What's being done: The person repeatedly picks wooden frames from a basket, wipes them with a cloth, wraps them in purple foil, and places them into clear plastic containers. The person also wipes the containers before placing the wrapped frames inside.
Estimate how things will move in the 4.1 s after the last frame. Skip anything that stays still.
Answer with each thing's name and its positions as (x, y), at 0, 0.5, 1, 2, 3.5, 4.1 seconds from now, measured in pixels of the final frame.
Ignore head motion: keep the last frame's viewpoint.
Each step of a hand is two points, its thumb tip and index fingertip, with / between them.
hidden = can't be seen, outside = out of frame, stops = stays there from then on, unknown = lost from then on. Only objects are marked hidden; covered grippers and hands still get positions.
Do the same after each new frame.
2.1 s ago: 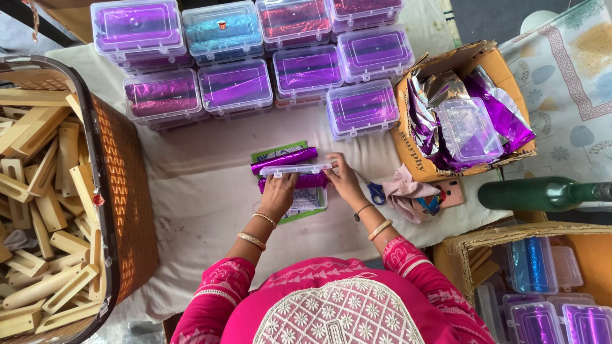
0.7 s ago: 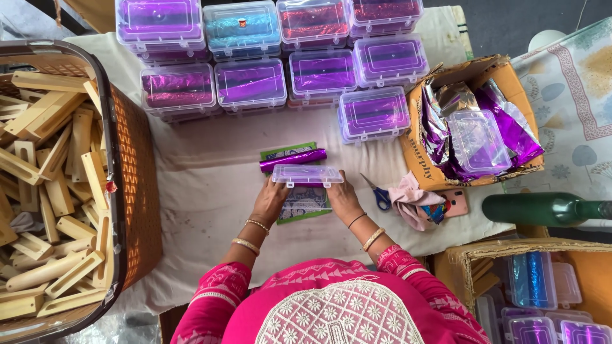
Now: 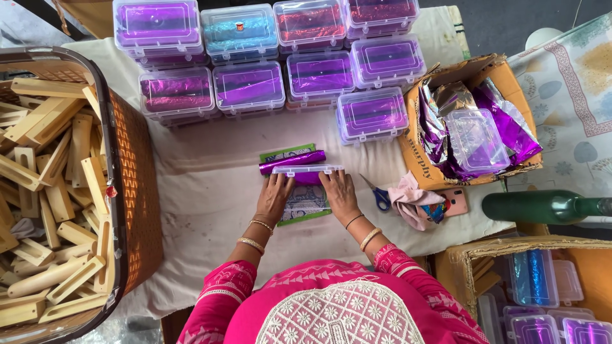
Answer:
clear plastic container with hinged lid: (307, 183) (307, 185) (309, 185) (333, 205) (311, 172) (311, 168)
purple foil-wrapped frame: (306, 178) (307, 177) (309, 175) (332, 195) (309, 166) (311, 162)
purple foil-wrapped frame: (293, 161) (293, 161) (293, 161) (302, 163) (281, 196) (315, 179)
left hand: (281, 190)/(291, 175) (279, 197)/(287, 182) (280, 202)/(283, 186) (293, 173)/(294, 155) (271, 208)/(266, 196) (308, 187)/(308, 172)
right hand: (331, 185)/(322, 172) (330, 186)/(327, 175) (332, 188)/(331, 174) (359, 214)/(361, 205) (335, 167)/(331, 154) (334, 161)/(349, 149)

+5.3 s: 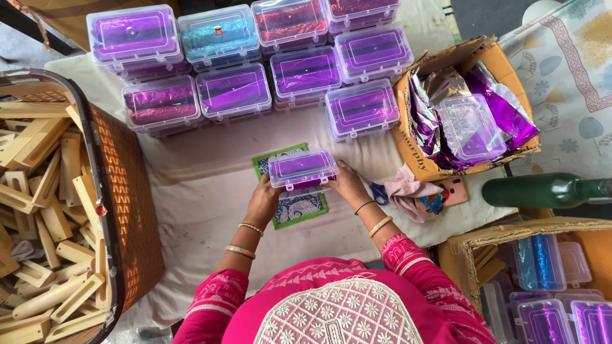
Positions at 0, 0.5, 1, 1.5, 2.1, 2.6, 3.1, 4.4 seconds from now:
clear plastic container with hinged lid: (302, 171) (302, 173) (303, 173) (303, 176) (302, 175) (305, 174) (307, 176) (221, 165)
purple foil-wrapped frame: (301, 164) (301, 166) (302, 167) (302, 169) (301, 167) (304, 166) (306, 168) (215, 156)
purple foil-wrapped frame: (304, 179) (304, 179) (304, 179) (304, 182) (304, 181) (306, 180) (309, 183) (222, 173)
left hand: (278, 190)/(287, 183) (271, 195)/(269, 185) (278, 201)/(277, 190) (278, 210)/(283, 194) (270, 198)/(266, 190) (282, 193)/(277, 182) (287, 196)/(282, 184) (187, 191)/(197, 190)
right hand: (322, 184)/(334, 169) (328, 181)/(332, 167) (328, 181)/(333, 171) (339, 175)/(337, 167) (329, 182)/(334, 164) (325, 188)/(329, 166) (324, 197)/(330, 171) (324, 205)/(335, 183)

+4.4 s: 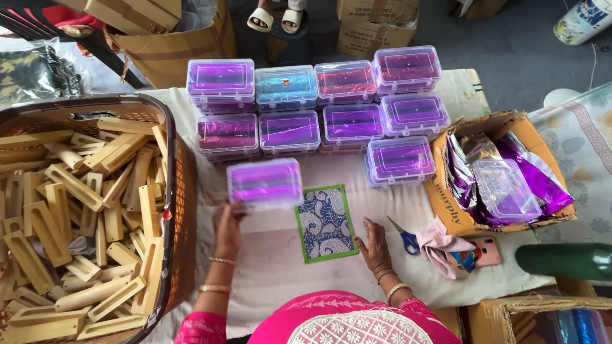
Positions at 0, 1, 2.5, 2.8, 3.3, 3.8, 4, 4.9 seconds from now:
clear plastic container with hinged lid: (265, 184) (225, 129) (230, 122) stops
purple foil-wrapped frame: (263, 175) (225, 119) (230, 114) stops
purple foil-wrapped frame: (265, 192) (225, 133) (230, 129) stops
pink wiping cloth: (441, 246) (441, 246) (441, 246) (441, 246) (435, 231) (372, 241) (366, 248) (372, 248)
left hand: (231, 202)/(240, 204) (202, 143)/(185, 140) (303, 277)/(304, 254) (302, 279)/(304, 255) (300, 278)/(301, 255) (259, 254)/(262, 246) (194, 230)/(192, 226) (118, 247)/(110, 240)
right hand: (354, 237)/(365, 217) (357, 236)/(364, 223) (366, 243)/(367, 231) (406, 256)/(410, 245) (432, 245)/(437, 235) (387, 239)/(387, 233) (373, 254)/(367, 240) (376, 253)/(376, 238)

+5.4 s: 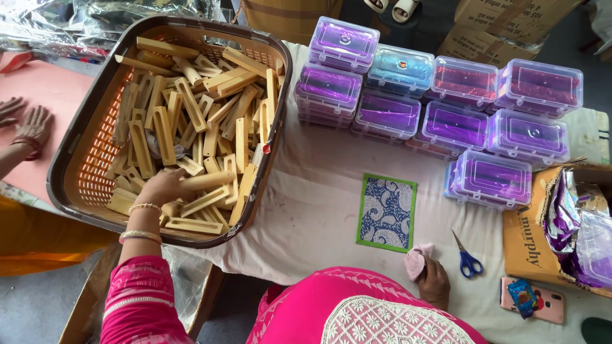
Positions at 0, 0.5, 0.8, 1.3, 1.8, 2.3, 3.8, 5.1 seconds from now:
pink wiping cloth: (417, 261) (413, 261) (426, 259) (406, 226) (396, 227) (363, 235) (374, 236) (416, 252)
slotted wooden frame: (202, 182) (275, 170) (386, 219) (387, 221) (380, 226) (381, 235) (388, 239) (380, 233)
left hand: (198, 197)/(187, 182) (256, 185)/(263, 180) (368, 222)/(367, 221) (366, 228)/(370, 216) (364, 234)/(366, 220) (362, 232)/(367, 214) (367, 239)/(373, 230) (357, 223)/(363, 221)
right hand: (420, 268)/(425, 255) (414, 276)/(416, 260) (430, 266)/(434, 252) (402, 235)/(401, 222) (398, 238)/(397, 224) (360, 241)/(362, 223) (372, 242)/(373, 222) (413, 255)/(413, 240)

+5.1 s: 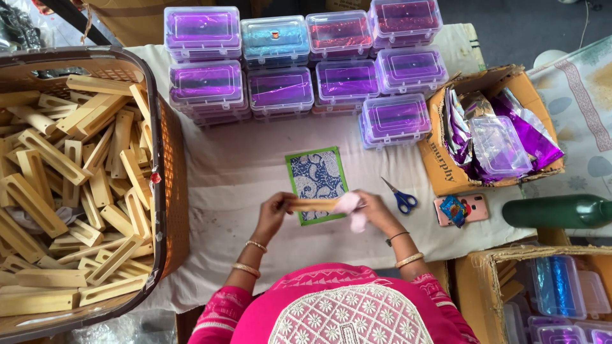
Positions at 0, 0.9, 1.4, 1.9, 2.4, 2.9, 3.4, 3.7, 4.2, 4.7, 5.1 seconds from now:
pink wiping cloth: (352, 208) (362, 193) (358, 194) (359, 196) (359, 199) (360, 200) (313, 202) (333, 202) (307, 197) (338, 202) (319, 205)
slotted wooden frame: (316, 204) (307, 174) stops
slotted wooden frame: hidden (81, 259) (81, 259) (107, 242) (210, 208) (318, 202) (318, 201) (312, 204) (321, 200) (315, 206) (311, 207)
left hand: (293, 204)/(298, 199) (274, 201)/(273, 194) (55, 250)/(52, 244) (94, 253)/(83, 260) (176, 230)/(184, 225) (302, 216)/(300, 195) (293, 215)/(293, 204) (298, 215)/(296, 199) (291, 213)/(295, 203) (297, 216)/(296, 202) (297, 215)/(297, 201)
right hand: (353, 211)/(348, 198) (366, 201)/(367, 187) (362, 203)/(364, 188) (365, 204)/(365, 189) (364, 205)/(366, 191) (365, 207)/(366, 193) (307, 217)/(298, 205) (342, 203)/(337, 195) (307, 212)/(297, 193) (346, 205)/(335, 194) (318, 216)/(315, 201)

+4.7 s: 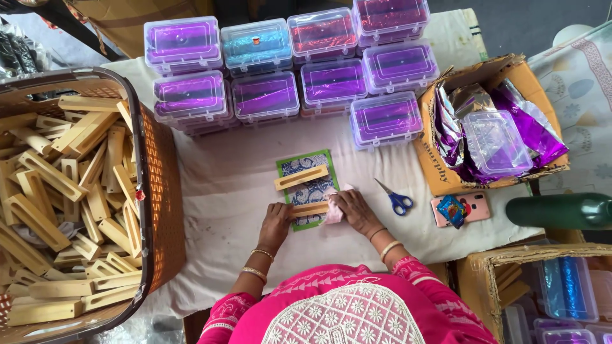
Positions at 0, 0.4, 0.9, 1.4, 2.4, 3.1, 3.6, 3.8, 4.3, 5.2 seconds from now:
pink wiping cloth: (335, 204) (314, 209) (351, 206) (361, 209) (362, 209) (364, 209) (328, 223) (346, 224) (374, 198) (367, 195)
slotted wooden frame: (301, 177) (301, 177) (301, 177) (301, 177) (317, 188) (322, 199) (323, 202) (323, 203) (324, 206) (318, 167)
slotted wooden frame: (311, 209) (307, 210) (317, 205) (317, 194) (322, 199) (324, 203) (325, 206) (326, 207) (326, 210) (321, 171)
left hand: (294, 219)/(292, 206) (294, 218)/(293, 205) (295, 218)/(293, 202) (294, 207)/(293, 205) (307, 198)/(304, 186) (314, 212)/(308, 203) (314, 225)/(321, 216) (324, 225)/(325, 212) (315, 221)/(315, 213) (303, 180)/(302, 167)
right hand: (343, 207)/(331, 196) (313, 220)/(309, 205) (359, 211)/(348, 200) (367, 214)/(362, 202) (368, 215)/(364, 201) (369, 213)/(365, 201) (327, 226)/(326, 206) (341, 234)/(340, 227) (365, 208)/(371, 184) (365, 195)/(369, 186)

